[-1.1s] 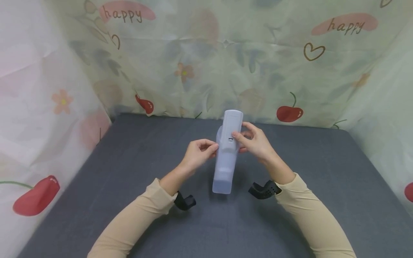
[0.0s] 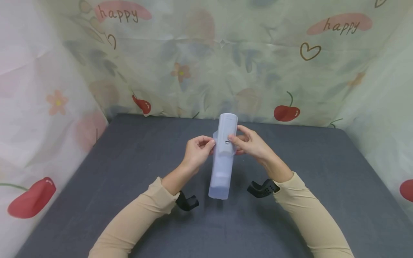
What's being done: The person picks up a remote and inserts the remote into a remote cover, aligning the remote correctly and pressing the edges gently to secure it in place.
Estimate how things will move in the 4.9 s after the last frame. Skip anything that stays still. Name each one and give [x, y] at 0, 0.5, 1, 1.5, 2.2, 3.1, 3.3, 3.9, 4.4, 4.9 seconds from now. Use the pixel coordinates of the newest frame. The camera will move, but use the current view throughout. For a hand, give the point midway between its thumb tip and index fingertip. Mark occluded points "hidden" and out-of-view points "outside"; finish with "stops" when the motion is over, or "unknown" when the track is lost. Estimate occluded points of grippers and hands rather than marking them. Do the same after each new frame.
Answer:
translucent silicone remote cover: [223, 165] [224, 166] [222, 163] [219, 161] [220, 163] [222, 164] [221, 163] [220, 160] [217, 160] [220, 157]
right hand: [228, 132] [230, 134] [228, 133] [228, 147] [229, 147] [230, 144] [229, 143] [230, 144] [228, 143] [226, 142]

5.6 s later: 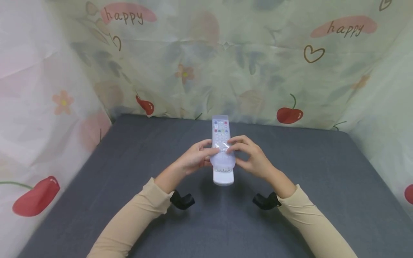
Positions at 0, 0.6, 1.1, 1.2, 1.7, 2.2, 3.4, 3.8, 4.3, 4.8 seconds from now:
white remote control: [222, 153] [226, 155] [225, 157] [225, 156] [225, 159] [222, 159] [223, 159] [223, 158] [225, 158] [225, 162]
translucent silicone remote cover: [222, 142] [227, 146] [225, 148] [225, 147] [225, 152] [222, 151] [223, 151] [224, 150] [226, 152] [225, 155]
right hand: [230, 154] [235, 137] [234, 140] [234, 140] [232, 144] [230, 145] [230, 148] [226, 143] [227, 143] [226, 147]

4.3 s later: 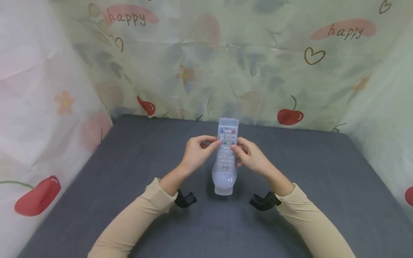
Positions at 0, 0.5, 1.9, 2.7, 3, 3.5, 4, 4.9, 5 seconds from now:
left hand: [219, 140] [217, 146] [219, 149] [218, 139] [219, 140] [223, 145] [223, 147] [220, 143] [220, 142]
right hand: [228, 144] [227, 147] [232, 145] [226, 154] [225, 161] [226, 157] [233, 150] stops

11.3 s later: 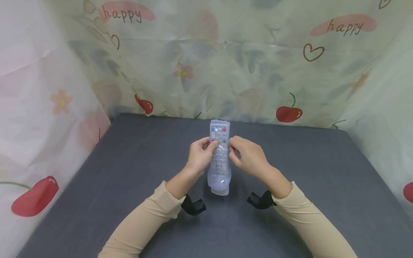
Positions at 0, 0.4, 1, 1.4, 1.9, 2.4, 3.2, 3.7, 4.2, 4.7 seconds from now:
left hand: [217, 140] [218, 140] [219, 139] [218, 139] [214, 144] [214, 146] [215, 151] [215, 150] [219, 144] [218, 144]

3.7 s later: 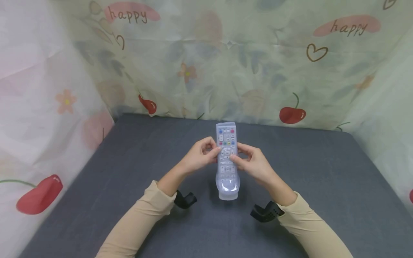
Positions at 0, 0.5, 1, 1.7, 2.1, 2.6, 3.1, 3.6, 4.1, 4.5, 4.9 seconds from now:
left hand: [218, 150] [222, 143] [221, 144] [221, 142] [220, 141] [221, 138] [222, 138] [218, 139] [216, 147] stops

